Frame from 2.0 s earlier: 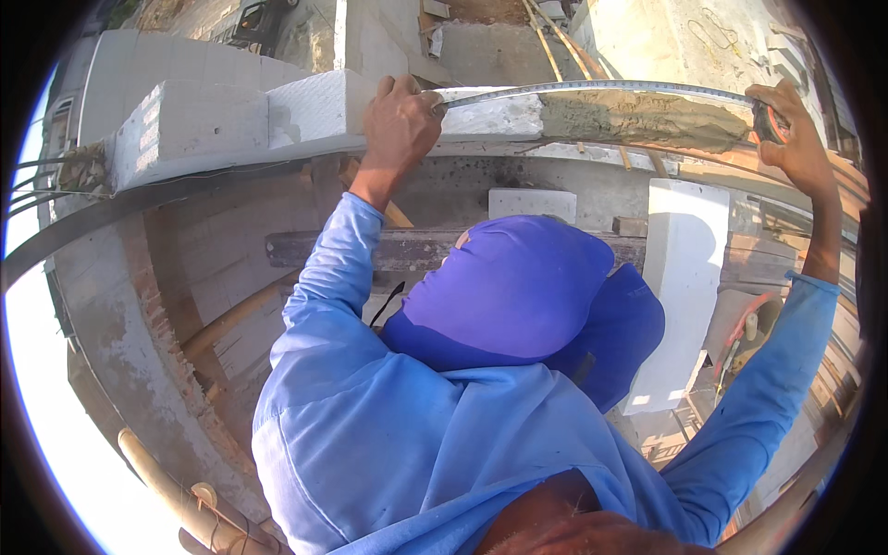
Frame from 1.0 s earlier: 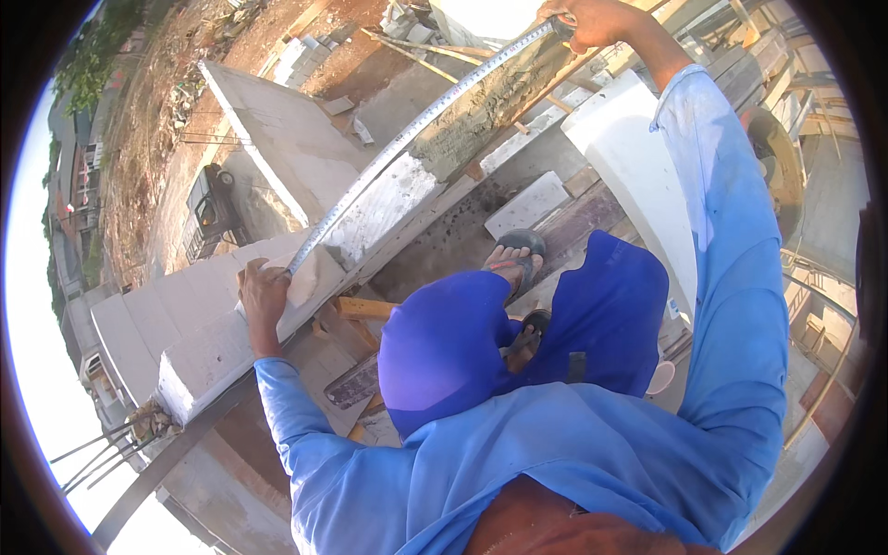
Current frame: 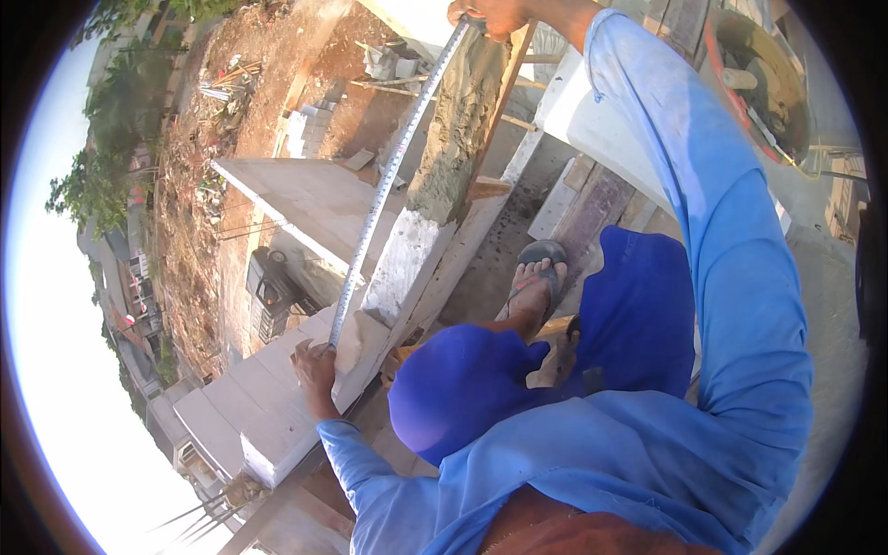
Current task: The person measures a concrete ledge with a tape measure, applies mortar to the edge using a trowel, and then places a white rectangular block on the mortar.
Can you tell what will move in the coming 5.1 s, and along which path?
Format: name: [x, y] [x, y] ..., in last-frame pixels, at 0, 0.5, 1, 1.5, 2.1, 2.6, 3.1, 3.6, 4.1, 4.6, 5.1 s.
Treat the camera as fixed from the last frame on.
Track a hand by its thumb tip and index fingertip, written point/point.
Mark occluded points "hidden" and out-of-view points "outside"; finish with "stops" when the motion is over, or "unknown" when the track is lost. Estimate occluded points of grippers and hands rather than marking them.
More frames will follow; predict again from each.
orange and black tape measure: [475, 22] [473, 15] [475, 10] [475, 11] [475, 11] [476, 11] [475, 11] [475, 13] [565, 229] [606, 212] [687, 43]
left hand: [331, 352]/[325, 345] [331, 352]/[324, 348] [331, 353]/[324, 348] [330, 355]/[323, 347] [330, 354]/[324, 348] [330, 353]/[324, 348] [329, 355]/[323, 349] [328, 354]/[323, 347] [485, 256]/[484, 247] [597, 178]/[622, 214] [674, 38]/[671, 11]
right hand: [497, 31]/[475, 22] [501, 25]/[485, 17] [503, 27]/[486, 11] [508, 27]/[485, 10] [509, 27]/[475, 6] [507, 24]/[475, 2] [503, 23]/[477, 7] [499, 19]/[475, 3] [579, 255]/[565, 211] [608, 236]/[602, 173] [750, 262]/[765, 242]

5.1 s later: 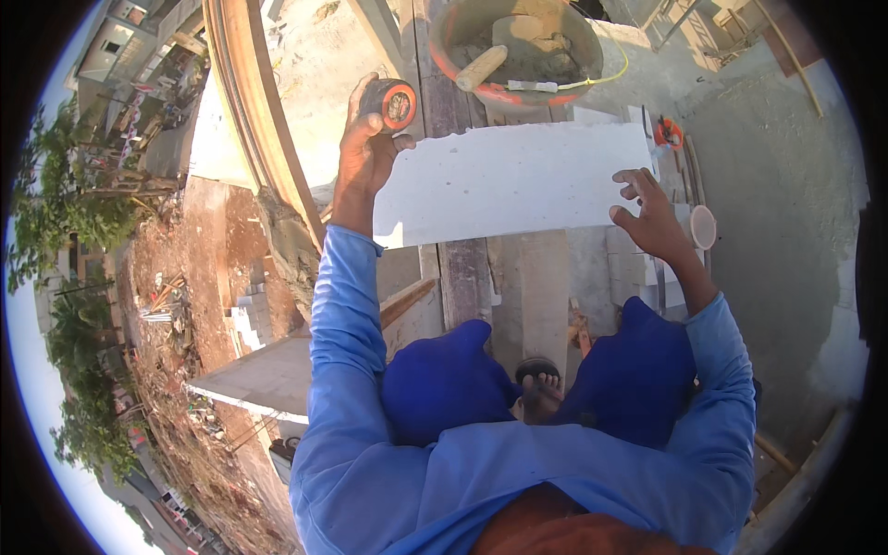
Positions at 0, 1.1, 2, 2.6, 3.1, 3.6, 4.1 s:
orange and black tape measure: [391, 105] [436, 98] stops
large white rectangular block: [513, 180] [516, 192] [521, 221] [527, 255] [558, 292] [525, 298] [496, 253]
left hand: [379, 114]/[377, 78] [378, 144]/[368, 157] [363, 237]/[393, 241] [403, 279]/[423, 279] [470, 361]/[477, 375] [475, 433]/[485, 430] [514, 387]/[522, 387]
right hand: [616, 213]/[619, 180] [602, 224]/[583, 227] [619, 208]/[601, 197] [638, 206]/[630, 191] [635, 204]/[618, 196] [560, 194]/[544, 194] [452, 146]/[450, 157]

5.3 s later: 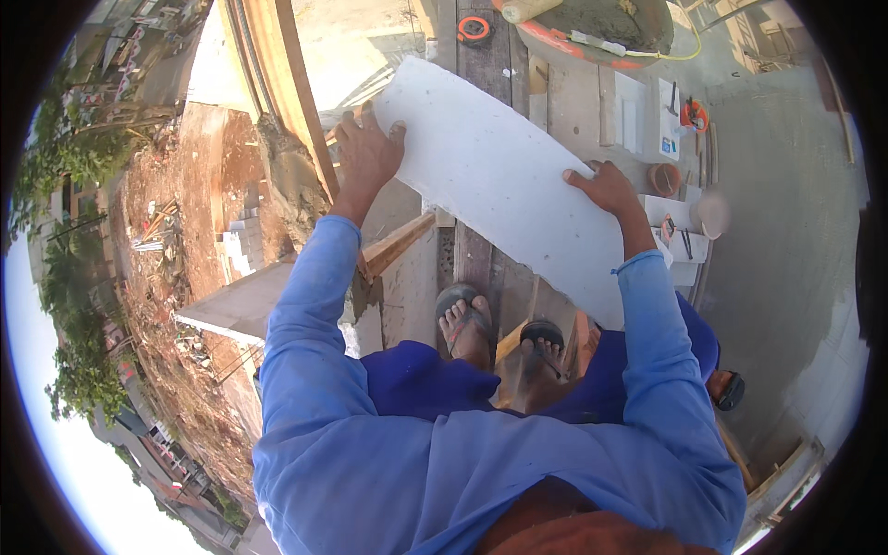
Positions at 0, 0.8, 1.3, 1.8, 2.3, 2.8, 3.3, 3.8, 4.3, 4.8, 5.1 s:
large white rectangular block: [502, 180] [500, 204] [502, 213] [496, 217] [495, 217] [504, 198] stops
hand saw with orange handle: hidden [715, 260] [715, 260] [715, 260] [733, 287] [858, 229] [693, 146] hidden [143, 7] [242, 80] [247, 154]
left hand: [403, 126]/[370, 107] [487, 134]/[477, 95] [479, 129]/[468, 92] [474, 127]/[463, 90] [479, 130]/[468, 92] [516, 170]/[510, 154] [621, 192]/[605, 220] [371, 492]/[339, 445] [367, 166]/[342, 204] [355, 228]/[344, 244] [355, 285]/[337, 298]
right hand: [565, 176]/[583, 165] [594, 172]/[597, 166] [698, 279]/[698, 278] [706, 297]/[712, 298] [745, 300]/[749, 309] [753, 274]/[771, 255] [549, 363]/[609, 263] unknown

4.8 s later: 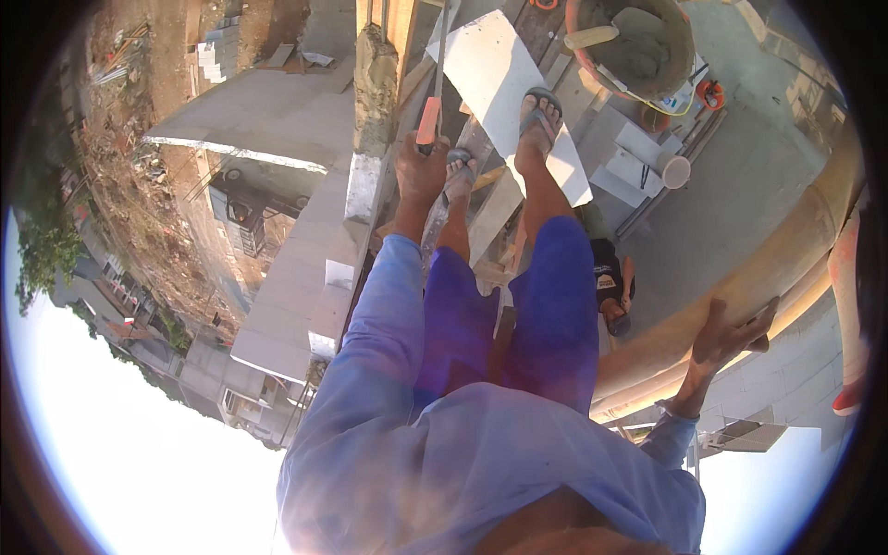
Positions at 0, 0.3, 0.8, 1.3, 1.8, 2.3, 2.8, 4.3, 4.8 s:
hand saw with orange handle: [436, 92] [430, 127] [444, 132] [429, 85] [424, 70] [458, 32] [454, 36] [445, 42] [455, 2]
left hand: [442, 140]/[428, 140] [433, 165]/[414, 164] [439, 170]/[426, 160] [430, 126]/[420, 118] [423, 104]/[402, 106] [457, 69]/[441, 75] [458, 73]/[444, 79] [444, 91]/[438, 87] [450, 39]/[447, 35]
right hand: [724, 298]/[775, 295] [722, 287]/[774, 285] [722, 283]/[775, 282] [722, 283]/[777, 281] [722, 286]/[776, 282] [723, 298]/[772, 299] [725, 302]/[775, 301] [731, 307]/[777, 313] [734, 305]/[777, 308]

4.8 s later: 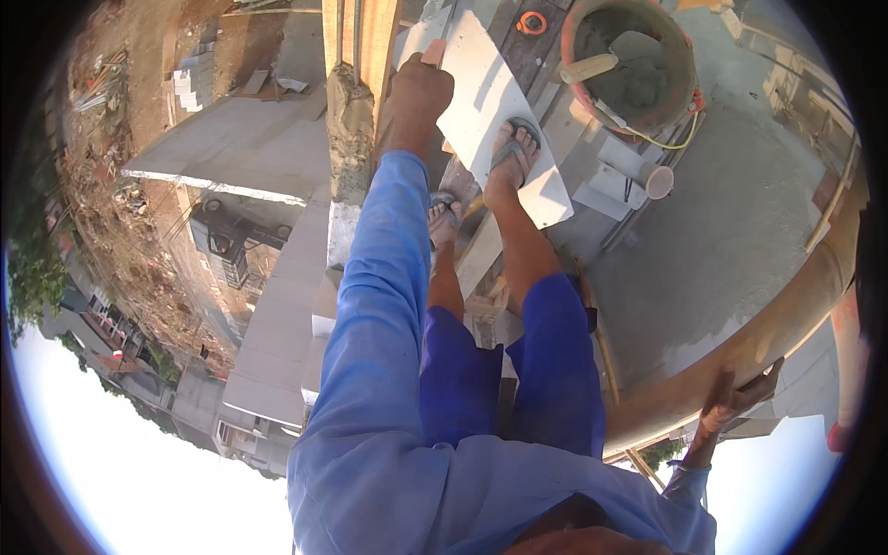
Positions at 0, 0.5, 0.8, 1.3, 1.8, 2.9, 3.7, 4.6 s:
hand saw with orange handle: [441, 36] [436, 22] [424, 127] [420, 116] [430, 90] [429, 27] [429, 108] [413, 182]
left hand: [434, 78]/[430, 72] [424, 75]/[421, 65] [417, 163]/[413, 141] [409, 153]/[407, 138] [422, 133]/[419, 118] [438, 61]/[433, 63] [420, 147]/[417, 141] [410, 221]/[408, 211]

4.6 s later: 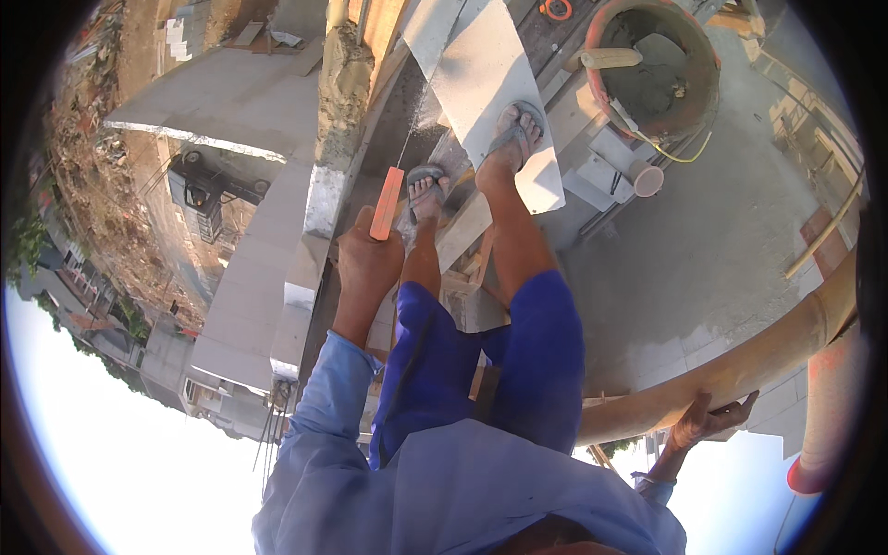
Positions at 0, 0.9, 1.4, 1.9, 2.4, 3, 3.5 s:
hand saw with orange handle: [400, 160] [404, 156] [398, 172] [387, 195] [387, 188] [410, 104] [404, 112]
left hand: [394, 202]/[392, 191] [395, 206]/[392, 187] [394, 210]/[393, 195] [389, 226]/[389, 214] [387, 222]/[387, 206] [399, 150]/[397, 139] [390, 160]/[390, 152]

